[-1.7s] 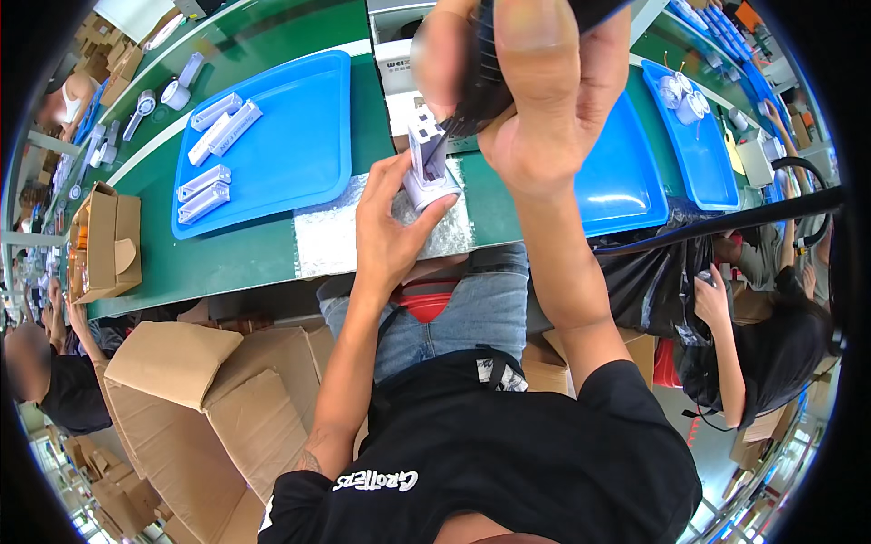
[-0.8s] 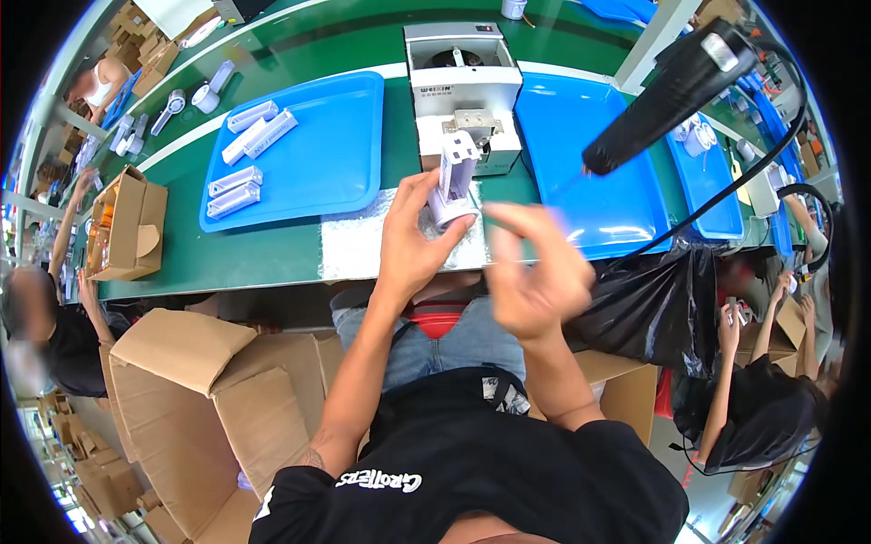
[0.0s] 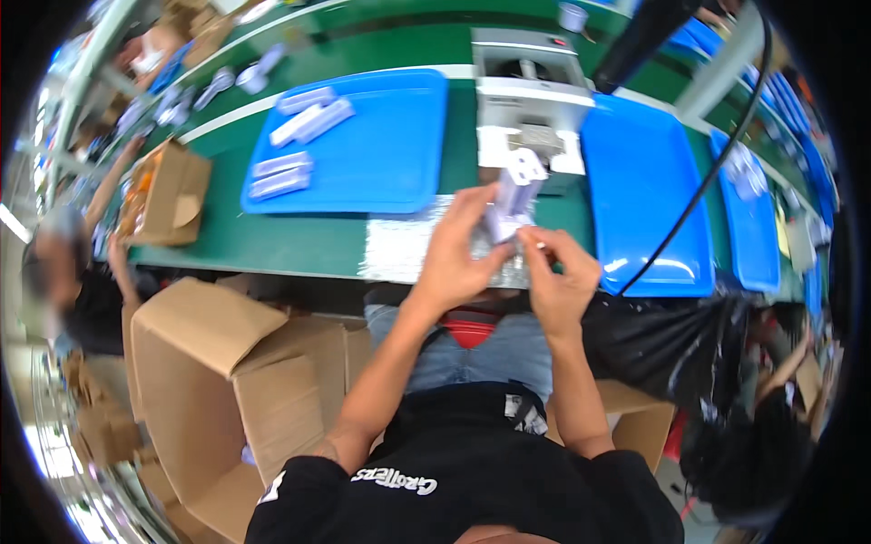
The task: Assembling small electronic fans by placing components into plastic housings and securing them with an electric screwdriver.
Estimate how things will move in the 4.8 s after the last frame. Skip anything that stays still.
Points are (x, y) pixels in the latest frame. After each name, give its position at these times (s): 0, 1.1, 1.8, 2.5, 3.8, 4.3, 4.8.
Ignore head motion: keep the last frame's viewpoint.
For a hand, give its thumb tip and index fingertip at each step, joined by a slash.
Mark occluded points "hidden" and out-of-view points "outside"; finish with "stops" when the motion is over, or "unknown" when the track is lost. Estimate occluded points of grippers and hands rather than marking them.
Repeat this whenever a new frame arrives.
lilac fan with handle attached: (513, 199) (384, 15) (371, 41) stops
lilac fan handle housing: (325, 120) (325, 120) (380, 67) (538, 234) (527, 241) (610, 204) (548, 202)
round lilac fan head: (572, 18) (572, 18) (572, 18) (572, 18) outside (517, 252) (509, 246)
left hand: (510, 248)/(496, 192) (397, 25)/(386, 31) (362, 75)/(354, 60) (505, 7)/(497, 20) outside (518, 226)/(514, 219) (521, 251)/(511, 220)
right hand: (526, 238)/(528, 230) (540, 280)/(537, 268) (714, 390)/(703, 373) (526, 256)/(541, 212) (511, 251)/(523, 225) (579, 212)/(613, 179) (530, 229)/(551, 178)

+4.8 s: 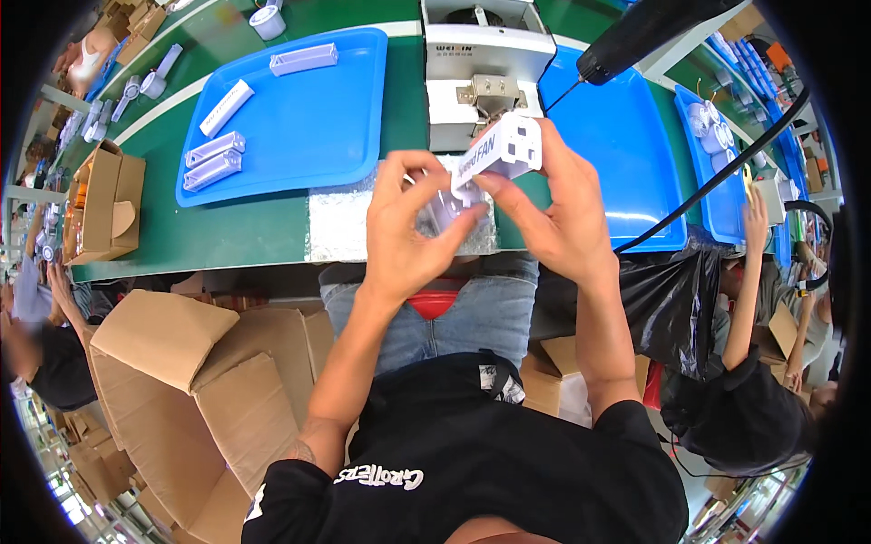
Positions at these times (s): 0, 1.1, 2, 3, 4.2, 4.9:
black electric screwdriver: (646, 30) (646, 30) (646, 30) (560, 5) (579, 59) (555, 18)
lilac fan handle housing: (495, 152) (466, 152) (464, 192) (442, 139) (465, 137) (448, 139)
round lilac fan head: (453, 207) (459, 202) (452, 216) (448, 183) stops
left hand: (468, 210)/(453, 178) (477, 221)/(455, 168) (466, 235)/(451, 179) (459, 211)/(431, 150) (465, 208)/(442, 146) (460, 208)/(434, 149)
right hand: (476, 185)/(497, 124) (498, 212)/(507, 181) (480, 263)/(491, 260) unknown

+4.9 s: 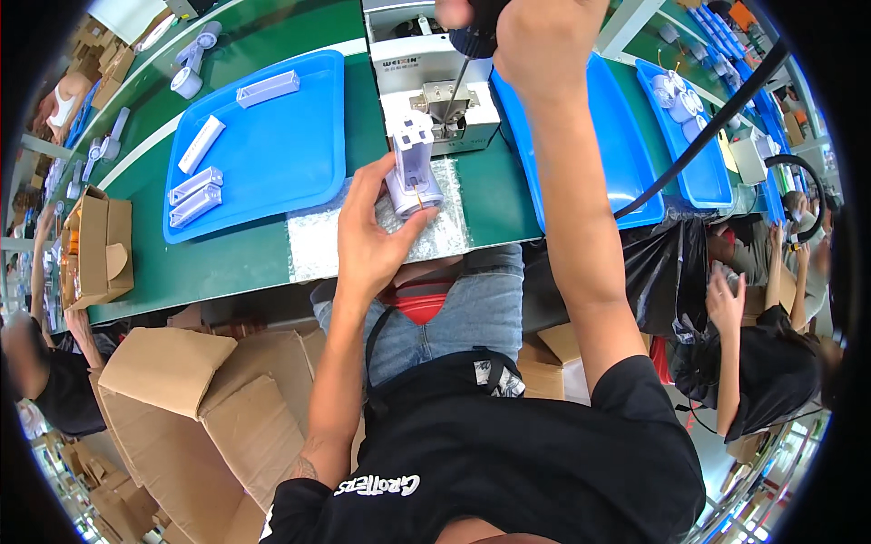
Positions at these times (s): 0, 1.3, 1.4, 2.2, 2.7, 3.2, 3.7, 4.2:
black electric screwdriver: (483, 19) (426, 67) (529, 47) (563, 34) (499, 57) (455, 70) (662, 82) outside
lilac fan handle housing: (412, 150) (406, 155) (411, 149) (416, 143) (413, 145) (420, 147) (214, 56) (284, 22)
round lilac fan head: (414, 192) (414, 192) (413, 194) (419, 189) (417, 190) (421, 189) (279, 108) (263, 52)
left hand: (431, 214)/(399, 161) (430, 216)/(400, 162) (430, 212)/(399, 160) (433, 210)/(401, 155) (434, 211)/(401, 154) (436, 212)/(406, 156) (299, 112)/(261, 85) (268, 27)/(268, 45)

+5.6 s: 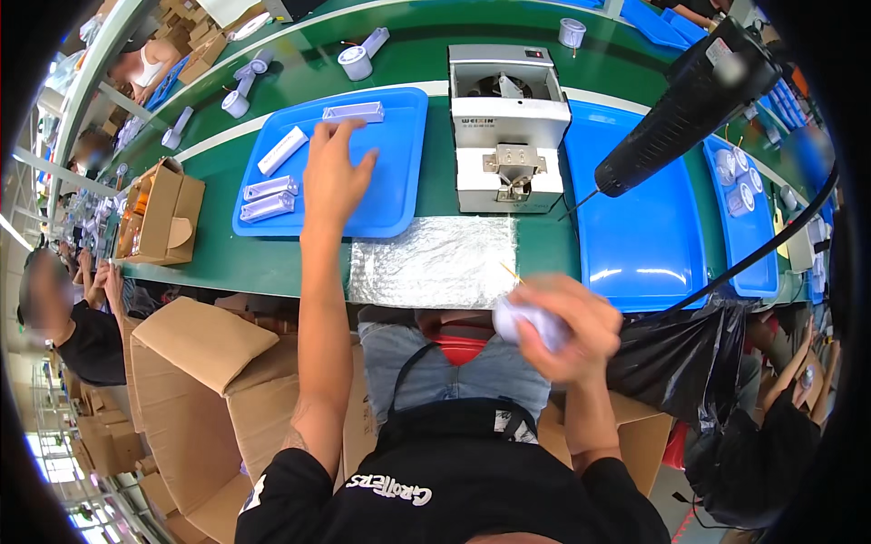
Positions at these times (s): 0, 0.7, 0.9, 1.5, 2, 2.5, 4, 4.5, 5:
black electric screwdriver: (680, 112) (680, 112) (680, 112) (680, 112) (680, 112) (680, 112) (629, 123) (564, 105) (590, 142)
lilac fan handle housing: (352, 113) (405, 185) (409, 193) (507, 230) (527, 250) (519, 261) (458, 207) (470, 203) (484, 203)
round lilac fan head: (528, 322) (479, 274) (480, 276) (482, 263) (488, 274) (486, 273) (468, 241) (472, 242) (475, 242)
left hand: (370, 152)/(360, 124) (404, 171)/(400, 153) (410, 179)/(409, 172) (526, 260)/(492, 212) (506, 299)/(504, 234) (502, 301)/(498, 234) (483, 265)/(467, 216) (487, 265)/(467, 215) (491, 264)/(471, 211)
right hand: (520, 324)/(528, 295) (476, 256)/(472, 242) (472, 258)/(471, 245) (489, 255)/(506, 208) (517, 269)/(521, 225) (513, 273)/(510, 234) (749, 100)/outside (606, 12)/outside (708, 134)/outside

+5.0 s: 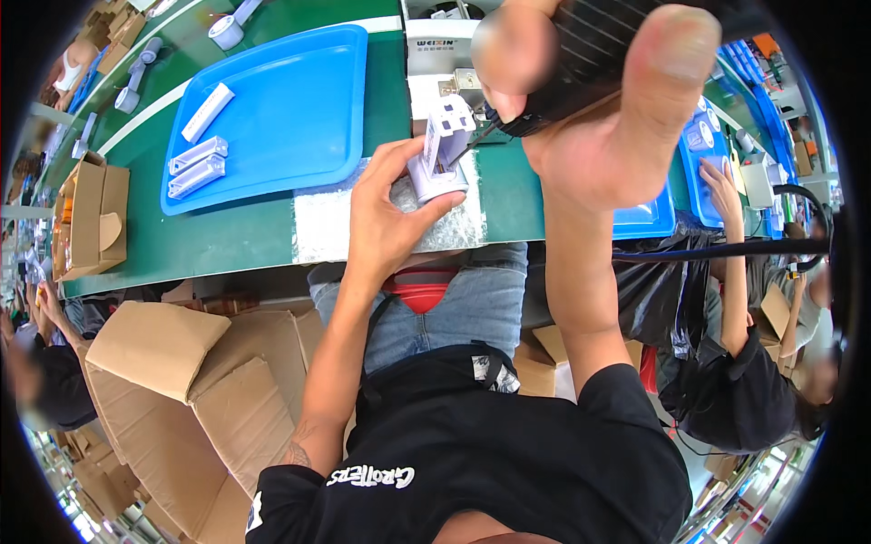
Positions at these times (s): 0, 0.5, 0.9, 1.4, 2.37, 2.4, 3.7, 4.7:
black electric screwdriver: (599, 54) (598, 58) (599, 56) (636, 31) (555, 50) (553, 48) (548, 12) (559, 50)
round lilac fan head: (438, 177) (439, 177) (434, 176) (457, 181) (445, 172) stops

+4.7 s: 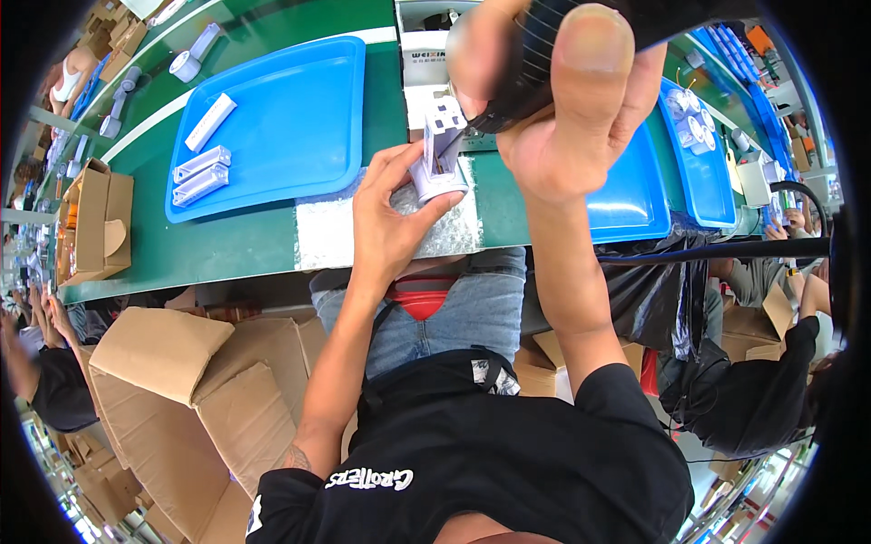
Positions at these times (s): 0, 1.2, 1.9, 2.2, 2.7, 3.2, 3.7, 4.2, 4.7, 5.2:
black electric screwdriver: (544, 57) (595, 54) (623, 0) stops
lilac fan handle housing: (442, 133) outside outside (346, 48) outside outside stops
round lilac fan head: (440, 178) (328, 8) (361, 31) (363, 133) (318, 1) (302, 9) stops
lilac fan handle housing: (210, 122) (210, 122) (210, 122) (210, 122) (210, 122) (210, 122) (214, 68) (439, 93) (349, 139) (399, 163)
round lilac fan head: hidden hidden hidden hidden hidden hidden (742, 141) (689, 131) (620, 274) (503, 138)
left hand: (457, 198)/(430, 145) (338, 2)/(325, 5) (374, 79)/(333, 26) (379, 144)/(339, 89) outside (250, 28)/(239, 38) (196, 108)/(182, 97) (297, 157)/(301, 118) (383, 148)/(363, 124) (413, 191)/(396, 135)
right hand: (568, 22)/outside (516, 175)/(542, 120) (375, 83)/(373, 38) (402, 123)/(405, 128) (440, 196)/(448, 196) (431, 205)/(436, 202) (644, 395)/(620, 383) (681, 146)/(685, 117) (645, 265)/(626, 222) (472, 163)/(486, 128)

